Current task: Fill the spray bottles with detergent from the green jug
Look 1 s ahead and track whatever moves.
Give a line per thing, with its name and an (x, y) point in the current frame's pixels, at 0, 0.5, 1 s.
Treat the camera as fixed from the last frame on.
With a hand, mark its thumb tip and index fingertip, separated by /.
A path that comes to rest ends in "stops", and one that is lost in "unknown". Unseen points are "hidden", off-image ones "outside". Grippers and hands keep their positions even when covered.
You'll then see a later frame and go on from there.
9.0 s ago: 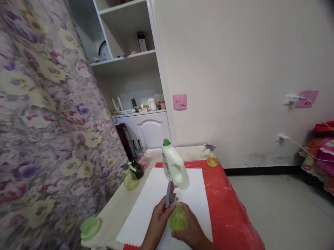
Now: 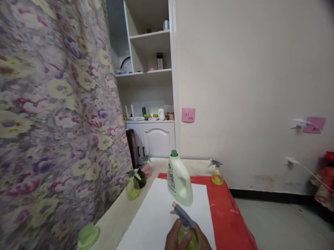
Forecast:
left hand: (191, 231)/(189, 220) (187, 238)/(182, 217) (183, 246)/(181, 220)
right hand: (187, 231)/(182, 220) outside/(187, 219) outside/(187, 218)

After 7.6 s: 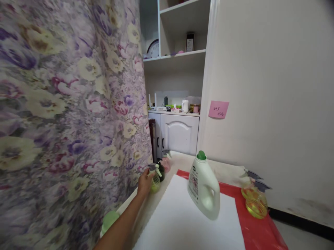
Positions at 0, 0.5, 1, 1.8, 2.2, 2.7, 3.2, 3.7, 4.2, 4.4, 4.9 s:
ribbed yellow-green spray bottle: (154, 183) outside outside outside outside outside outside outside outside outside (201, 249)
grey and green spray head with tube: (154, 168) (196, 224) (217, 241) (206, 234) (205, 242) (206, 233) (205, 229) (180, 205) (165, 175) (168, 176) (169, 198)
left hand: (154, 169)/(153, 168) (207, 248)/(209, 233) outside outside/(214, 241) outside/(216, 249) outside/(213, 237) (216, 248)/(214, 228) (190, 217)/(189, 204) (175, 181)/(175, 174) (174, 185)/(174, 183) (165, 200)/(170, 194)

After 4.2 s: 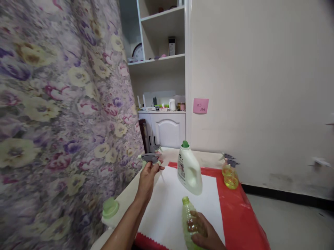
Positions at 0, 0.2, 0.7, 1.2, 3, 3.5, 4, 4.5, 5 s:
ribbed yellow-green spray bottle: (192, 224) (192, 219) (184, 213) (177, 208) hidden (170, 203) stops
grey and green spray head with tube: (150, 159) (155, 163) (160, 184) (160, 183) stops
pale green detergent jug: (189, 169) (189, 169) (189, 169) (189, 169) (194, 167) (215, 200) (219, 206) (217, 204) (216, 201)
left hand: (158, 163)/(160, 159) (161, 169)/(161, 169) (156, 187)/(161, 181) (155, 183)/(161, 177) unknown

